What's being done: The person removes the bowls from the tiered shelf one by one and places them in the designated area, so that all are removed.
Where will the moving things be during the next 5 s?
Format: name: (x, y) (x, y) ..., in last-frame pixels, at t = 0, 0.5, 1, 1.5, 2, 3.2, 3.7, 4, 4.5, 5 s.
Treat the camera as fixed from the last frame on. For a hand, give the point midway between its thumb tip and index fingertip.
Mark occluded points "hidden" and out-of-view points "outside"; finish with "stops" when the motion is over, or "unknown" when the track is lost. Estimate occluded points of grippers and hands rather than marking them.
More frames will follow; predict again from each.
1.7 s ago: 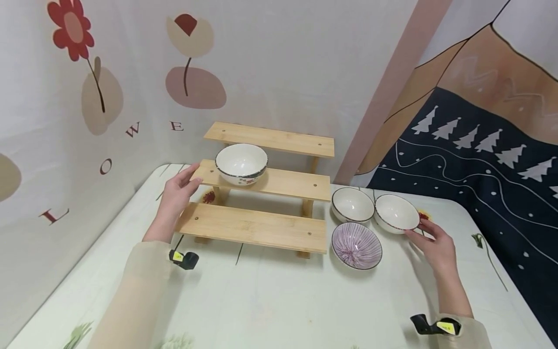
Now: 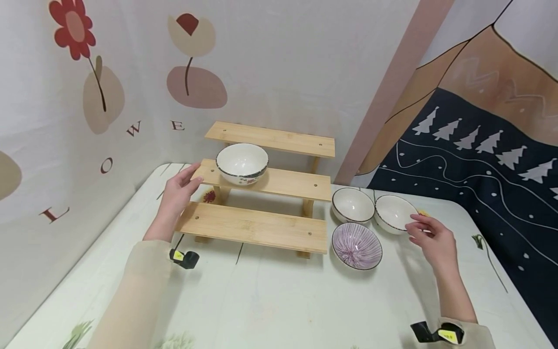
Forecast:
right hand: (404, 220) (393, 218) (383, 216) (376, 214) (366, 213) (326, 204) (306, 191) (290, 181) (268, 172) (260, 165)

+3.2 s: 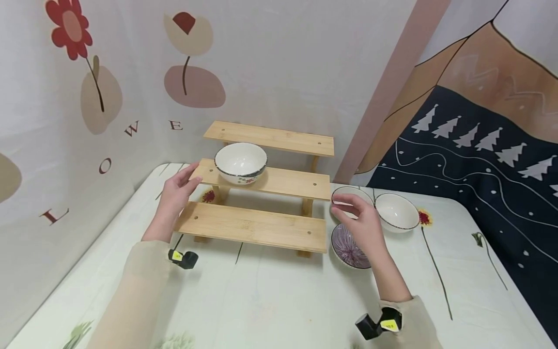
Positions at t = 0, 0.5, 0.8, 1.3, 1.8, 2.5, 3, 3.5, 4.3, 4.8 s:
right hand: (325, 203) (305, 191) (288, 180) (267, 171) (258, 165) (251, 163) (250, 159) (252, 158) (255, 161) (257, 165)

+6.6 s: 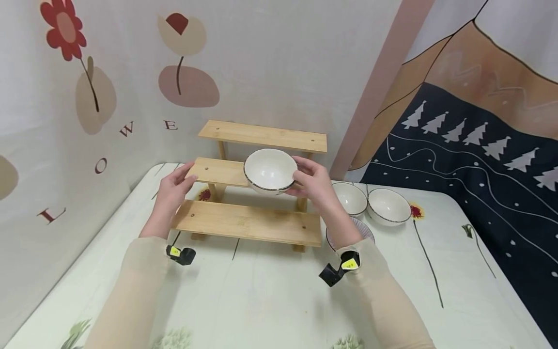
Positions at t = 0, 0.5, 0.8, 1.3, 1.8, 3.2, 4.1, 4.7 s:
white bowl with dark rim and floral pattern: (270, 172) (278, 174) (282, 176) (290, 179) (302, 181) (350, 196) (366, 206) (373, 213)
right hand: (284, 167) (291, 169) (296, 170) (304, 173) (317, 175) (365, 192) (382, 203) (390, 209)

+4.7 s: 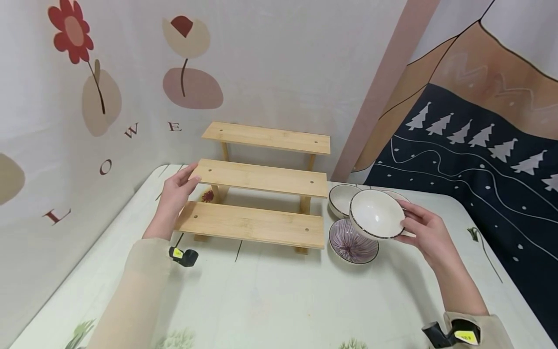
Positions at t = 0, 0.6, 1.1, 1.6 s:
white bowl with dark rim and floral pattern: (377, 215) (387, 222) (398, 230) (405, 237)
right hand: (394, 212) (403, 219) (414, 228) (419, 236)

